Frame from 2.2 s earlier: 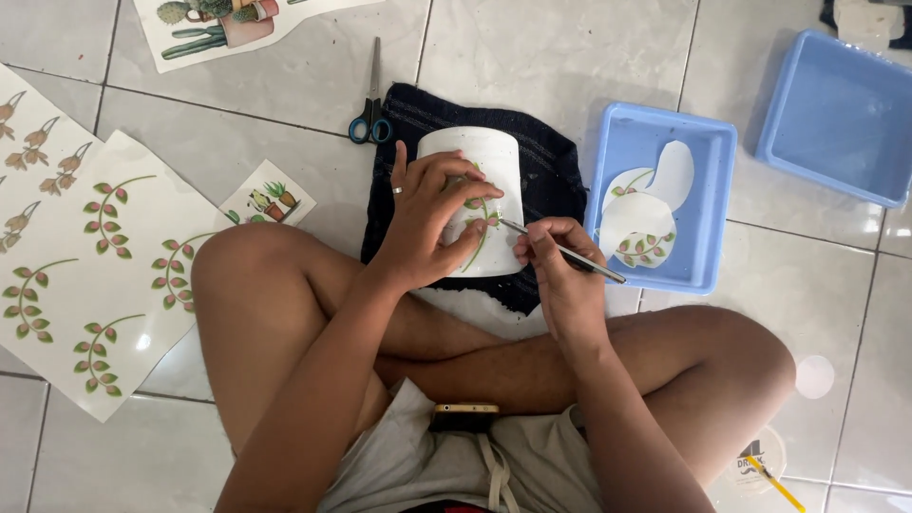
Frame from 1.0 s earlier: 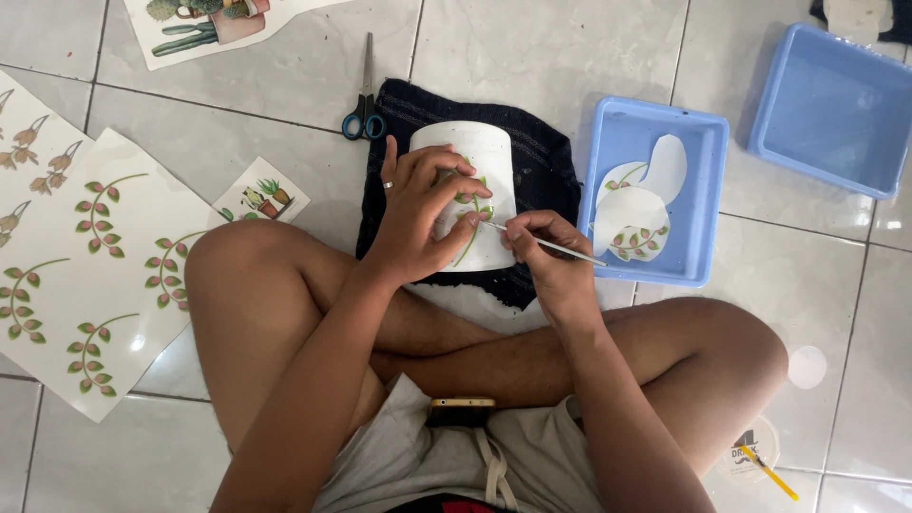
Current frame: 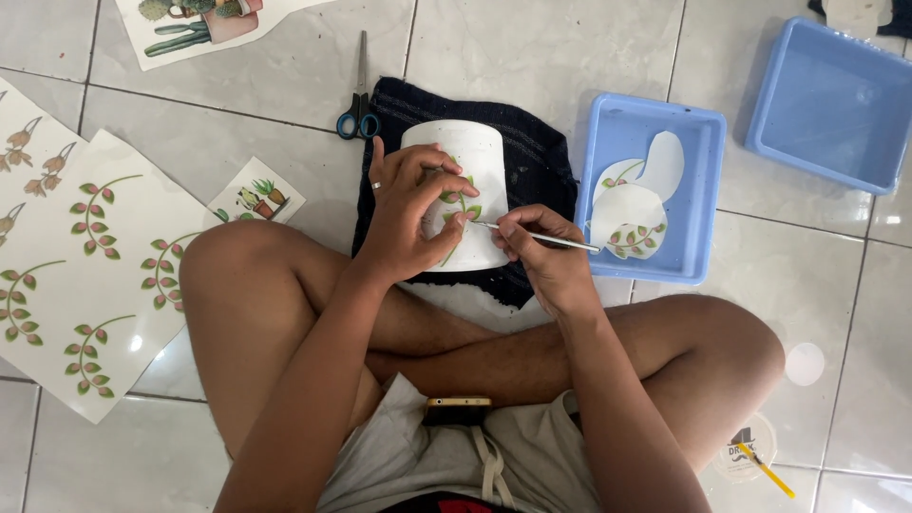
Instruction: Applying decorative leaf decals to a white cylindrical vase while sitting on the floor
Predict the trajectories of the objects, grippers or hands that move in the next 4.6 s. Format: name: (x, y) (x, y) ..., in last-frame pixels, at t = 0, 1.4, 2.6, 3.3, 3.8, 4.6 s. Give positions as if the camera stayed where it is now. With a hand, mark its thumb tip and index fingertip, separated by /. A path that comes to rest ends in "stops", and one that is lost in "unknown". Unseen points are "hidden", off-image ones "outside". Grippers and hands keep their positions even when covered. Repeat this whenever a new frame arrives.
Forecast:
silver utility knife: (537, 237) (544, 217) (542, 211) (571, 202) (539, 270) (532, 278)
left hand: (467, 217)/(475, 199) (463, 223)/(473, 202) (464, 222)/(474, 202) (467, 220)/(477, 201) (482, 203)/(498, 196) (489, 207)/(504, 200)
right hand: (505, 225)/(504, 228) (509, 215)/(509, 217) (513, 211)/(512, 212) (546, 196)/(538, 203) (525, 256)/(526, 237) (518, 256)/(519, 246)

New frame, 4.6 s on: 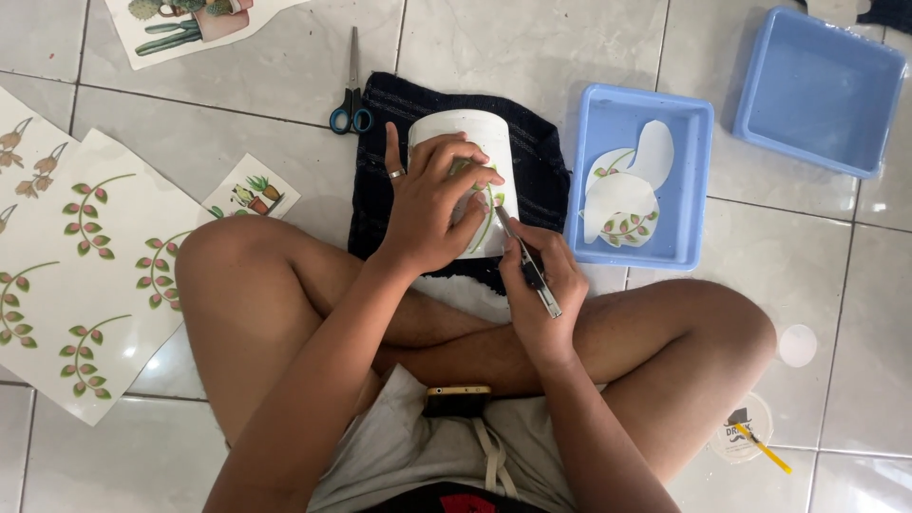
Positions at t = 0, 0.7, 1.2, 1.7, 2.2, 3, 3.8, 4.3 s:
silver utility knife: (529, 262) (530, 281) (523, 283) (517, 287) (513, 295) (502, 305) (484, 315) (464, 328)
left hand: (485, 194)/(499, 188) (498, 200)/(509, 192) (499, 203)/(510, 211) (501, 200)/(511, 210) (501, 200)/(512, 210) (500, 202)/(511, 209) (493, 199)/(508, 208) (478, 201)/(493, 211)
right hand: (515, 241)/(516, 231) (518, 258)/(520, 245) (514, 262)/(520, 250) (508, 266)/(516, 257) (504, 270)/(514, 263) (497, 282)/(509, 278) (481, 291)/(492, 284) (461, 296)/(470, 287)

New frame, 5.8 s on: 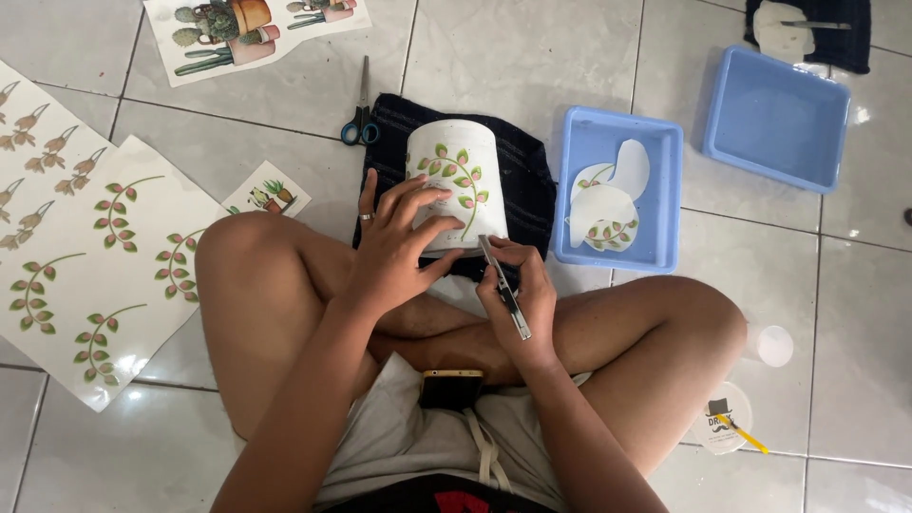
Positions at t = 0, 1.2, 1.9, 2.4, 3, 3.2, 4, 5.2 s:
left hand: (465, 246)/(460, 224) (464, 244)/(453, 237) (456, 240)/(456, 219) (457, 246)/(458, 207) (458, 249)/(457, 202) stops

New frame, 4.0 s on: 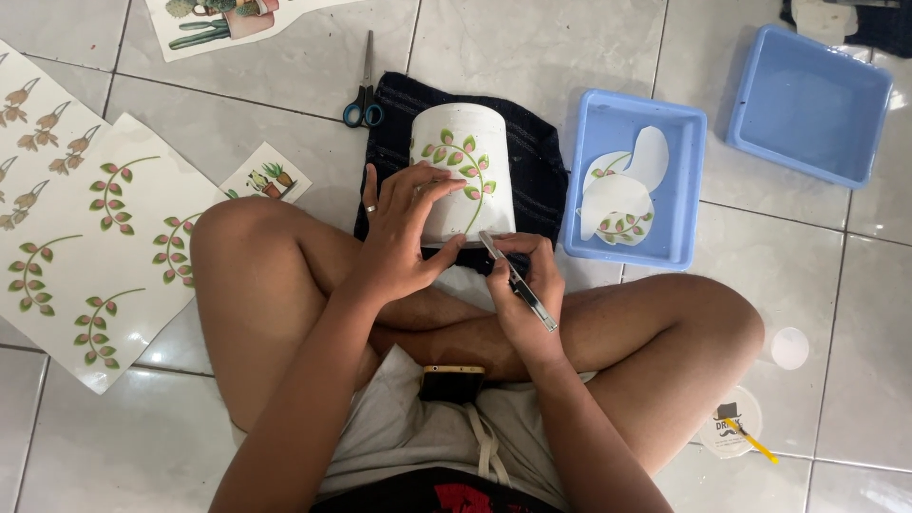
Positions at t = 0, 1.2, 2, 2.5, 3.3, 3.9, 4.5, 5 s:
silver utility knife: (519, 281) (517, 275) (540, 249) (560, 254) (577, 234) (542, 254) (538, 256) (568, 238)
left hand: (466, 236)/(466, 183) (465, 236)/(465, 184) (466, 236)/(468, 184) (471, 238)/(482, 194) (505, 245)/(503, 245) (414, 160)/(406, 166) (407, 156)/(403, 163) (417, 132)/(405, 114)
right hand: (502, 261)/(499, 247) (502, 258)/(499, 245) (523, 233)/(516, 220) (539, 234)/(529, 224) (564, 216)/(556, 204) (524, 236)/(516, 225) (522, 236)/(516, 226) (562, 218)/(549, 212)

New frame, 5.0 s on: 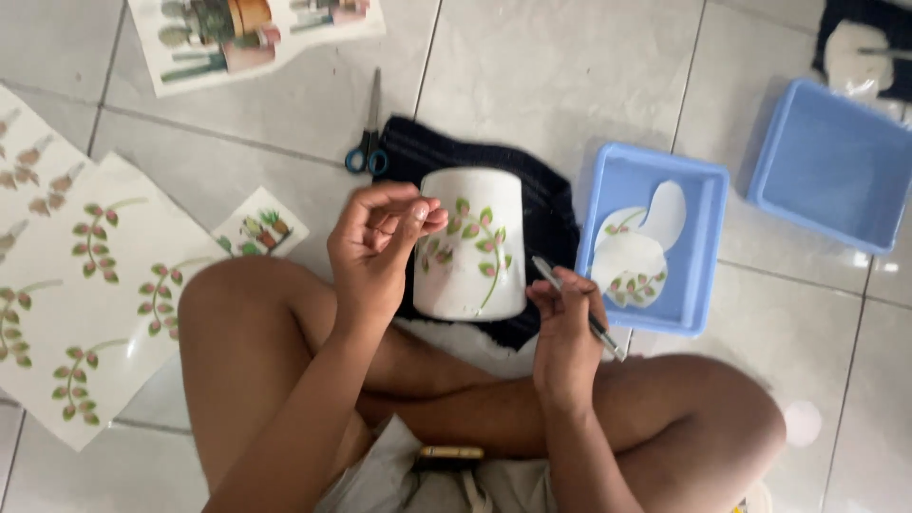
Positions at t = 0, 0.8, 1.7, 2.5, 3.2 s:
white cylindrical vase with leaf decals: (470, 244) (470, 244) (458, 262) (452, 259) (448, 257)
silver utility knife: (579, 308) (552, 315) (567, 308) (541, 311) (540, 309)
left hand: (423, 209)/(410, 188) outside (474, 362)/(475, 282) (472, 334)/(467, 296) (467, 329)/(472, 292)
right hand: (573, 286)/(559, 277) (545, 302)/(538, 288) (554, 284)/(549, 295) (512, 283)/(513, 299) (506, 278)/(510, 296)

